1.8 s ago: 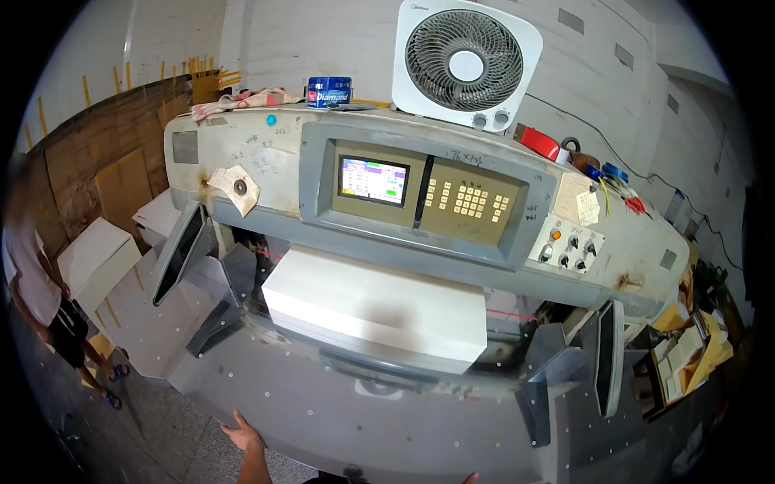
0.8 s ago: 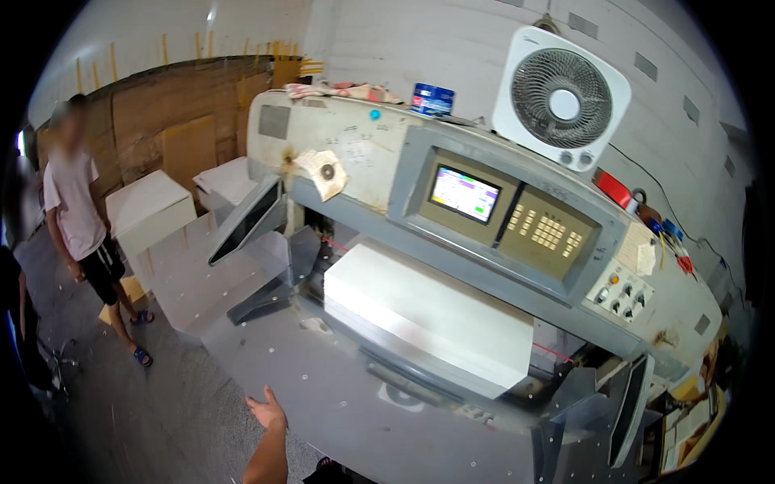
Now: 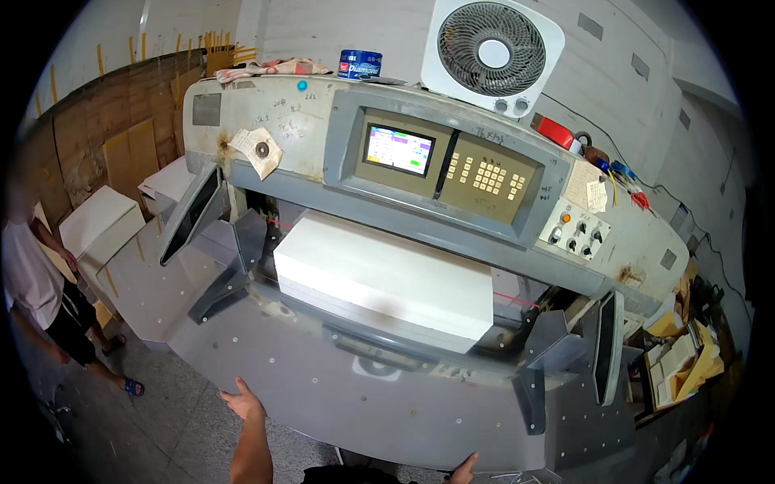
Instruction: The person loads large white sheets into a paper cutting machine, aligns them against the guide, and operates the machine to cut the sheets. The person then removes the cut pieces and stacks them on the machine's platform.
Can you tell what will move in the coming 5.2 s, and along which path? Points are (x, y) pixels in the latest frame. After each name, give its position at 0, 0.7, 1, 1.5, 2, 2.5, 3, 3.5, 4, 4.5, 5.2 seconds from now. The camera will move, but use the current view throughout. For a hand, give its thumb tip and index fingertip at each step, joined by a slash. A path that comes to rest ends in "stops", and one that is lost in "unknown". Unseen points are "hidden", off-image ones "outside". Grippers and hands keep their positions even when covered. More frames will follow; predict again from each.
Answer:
long white paper stack: (385, 277) (385, 277) (385, 277) (385, 277) (385, 277) (385, 277) (385, 277) (385, 277) (385, 277) (387, 277) (320, 390)
left hand: (237, 377)/(218, 391) (241, 378)/(223, 391) (243, 377)/(224, 391) (241, 378)/(224, 391) (245, 379)/(227, 391) (242, 377)/(225, 391) (238, 377)/(225, 392) (239, 380)/(222, 392) (268, 296)/(255, 298) (280, 282)/(279, 274) (205, 382)/(210, 374)
right hand: (472, 455)/(458, 461) (483, 453)/(468, 455) (478, 454)/(463, 464) (477, 456)/(460, 466) (477, 458)/(460, 467) (475, 458)/(458, 470) (471, 458)/(454, 470) (471, 458)/(454, 468) (484, 390)/(492, 389) (497, 348)/(492, 344) (487, 481)/(478, 474)

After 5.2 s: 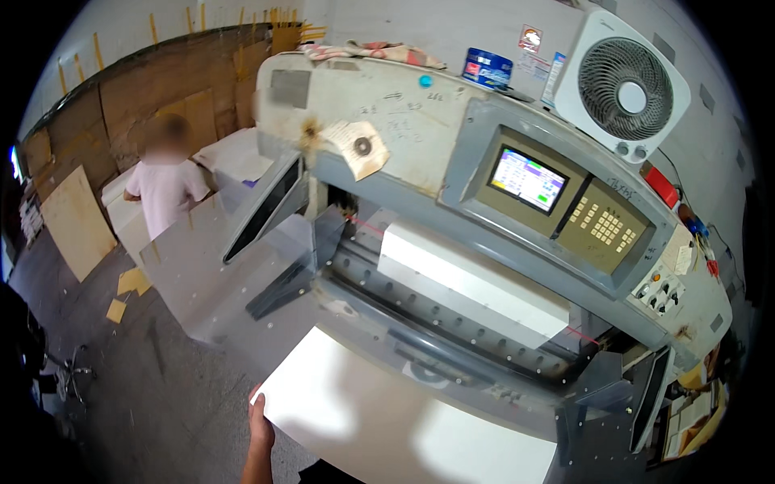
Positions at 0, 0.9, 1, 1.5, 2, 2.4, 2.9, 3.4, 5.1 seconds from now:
long white paper stack: (402, 426) (215, 317) (227, 309) (213, 211) (226, 206) (231, 214) (252, 238) stops
left hand: (261, 398)/(264, 385) (175, 324)/(186, 322) (164, 294)/(177, 292) (167, 207)/(182, 202) (176, 201)/(190, 198) (176, 204)/(188, 206) (203, 223)/(210, 232) (278, 324)/(284, 327) (292, 388)/(273, 401)

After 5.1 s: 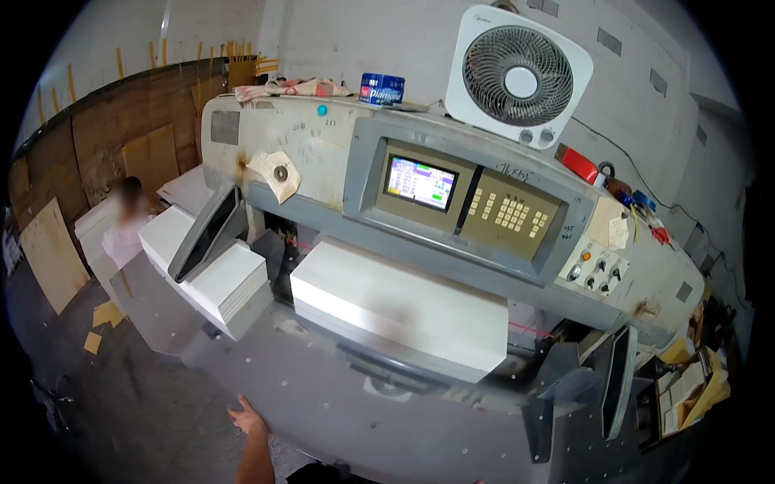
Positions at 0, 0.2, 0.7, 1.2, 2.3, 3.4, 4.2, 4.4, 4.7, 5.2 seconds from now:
long white paper stack: (401, 305) (401, 305) (401, 305) (401, 305) (401, 305) (329, 401) (224, 392) (174, 349) (137, 302) (130, 260)
left hand: (240, 396)/(227, 411) (237, 395)/(223, 408) (238, 395)/(224, 409) (237, 395)/(225, 409) (250, 377)/(228, 367) (209, 381)/(216, 374) (154, 378)/(161, 378) (124, 339)/(134, 339) (100, 298)/(111, 295) (106, 262)/(116, 260)
right hand: (480, 483)/outside (480, 482)/outside outside (473, 483)/outside (485, 461)/(507, 469) outside outside outside/(331, 478) (227, 429)/(238, 426) (177, 363)/(192, 366)

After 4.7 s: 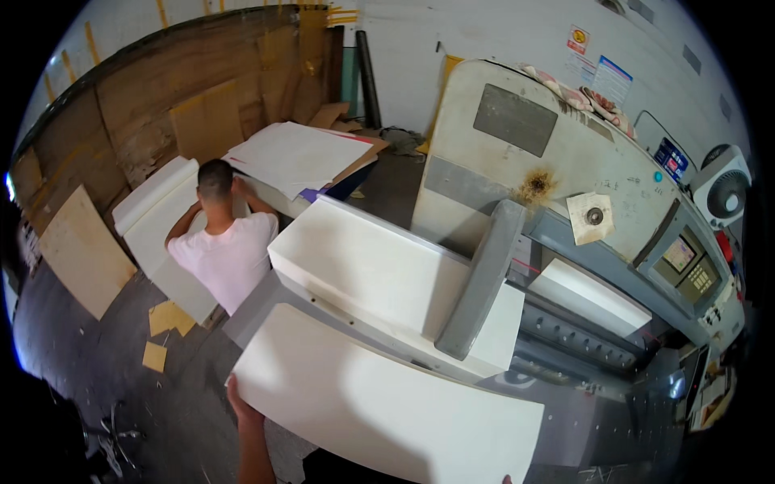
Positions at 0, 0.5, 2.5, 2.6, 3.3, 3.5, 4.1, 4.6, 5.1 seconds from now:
long white paper stack: (381, 402) (353, 349) (394, 384) stops
wide white paper stack: (591, 294) (591, 294) (591, 294) (591, 294) (589, 307) (591, 310) (600, 325) (609, 358) (627, 384)
left hand: (234, 375)/(250, 363) (216, 303)/(233, 294) (566, 340)/(562, 342) (565, 340)/(562, 342) (542, 269)/(529, 261) (532, 266)/(518, 260) (543, 307)/(535, 305) (533, 449)/(514, 445) (559, 457)/(539, 451)
right hand: (508, 478)/(499, 468) (468, 449)/(463, 439) (594, 424)/(591, 427) (595, 422)/(592, 425) (640, 346)/(632, 346) (644, 332)/(640, 333) (640, 363)/(635, 364) (650, 384)/(643, 380) (640, 428)/(633, 421)

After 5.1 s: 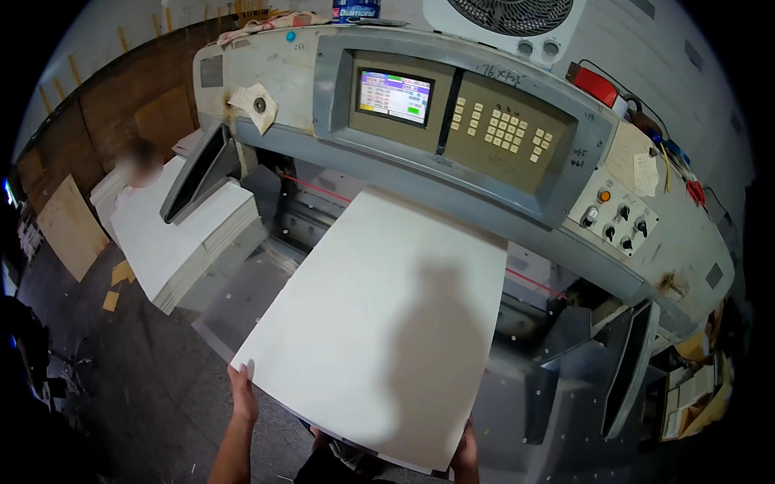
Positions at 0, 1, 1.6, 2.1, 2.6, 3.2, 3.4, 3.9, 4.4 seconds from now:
wide white paper stack: (387, 321) (390, 303) (407, 279) (406, 226) (399, 227) (397, 218) (397, 222) (404, 212) (404, 212)
left hand: (244, 369)/(238, 356) (315, 431)/(315, 424) (326, 297)/(316, 289) (368, 236)/(346, 241) (372, 224)/(367, 215) (381, 215)/(374, 213) (401, 220)/(399, 221) (367, 248)/(370, 252) (221, 349)/(234, 364)
right hand: (468, 425)/(461, 408) (493, 407)/(498, 399) (446, 418)/(460, 407) (483, 315)/(500, 307) (492, 276)/(501, 268) (472, 286)/(491, 281) (438, 358)/(454, 346) (466, 464)/(465, 469) (471, 472)/(462, 467)

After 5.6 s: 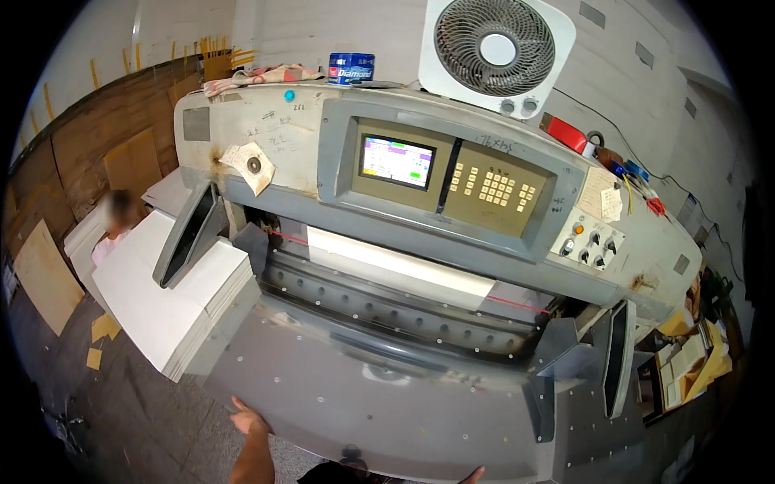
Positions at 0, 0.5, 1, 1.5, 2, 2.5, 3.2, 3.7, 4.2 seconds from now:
bundle of white paper strips: hidden hidden (401, 287) (401, 287) (393, 283) (404, 346) outside hidden hidden
left hand: (233, 395)/(245, 413) (234, 394)/(244, 412) (233, 395)/(242, 413) (246, 392)/(223, 389) (365, 304)/(366, 277) (359, 365)/(364, 342) outside unknown
right hand: (482, 468)/(464, 483) (481, 468)/(460, 481) (478, 468)/(460, 474) (476, 464)/(507, 467) (441, 324)/(451, 302) (451, 400)/(470, 390) outside unknown

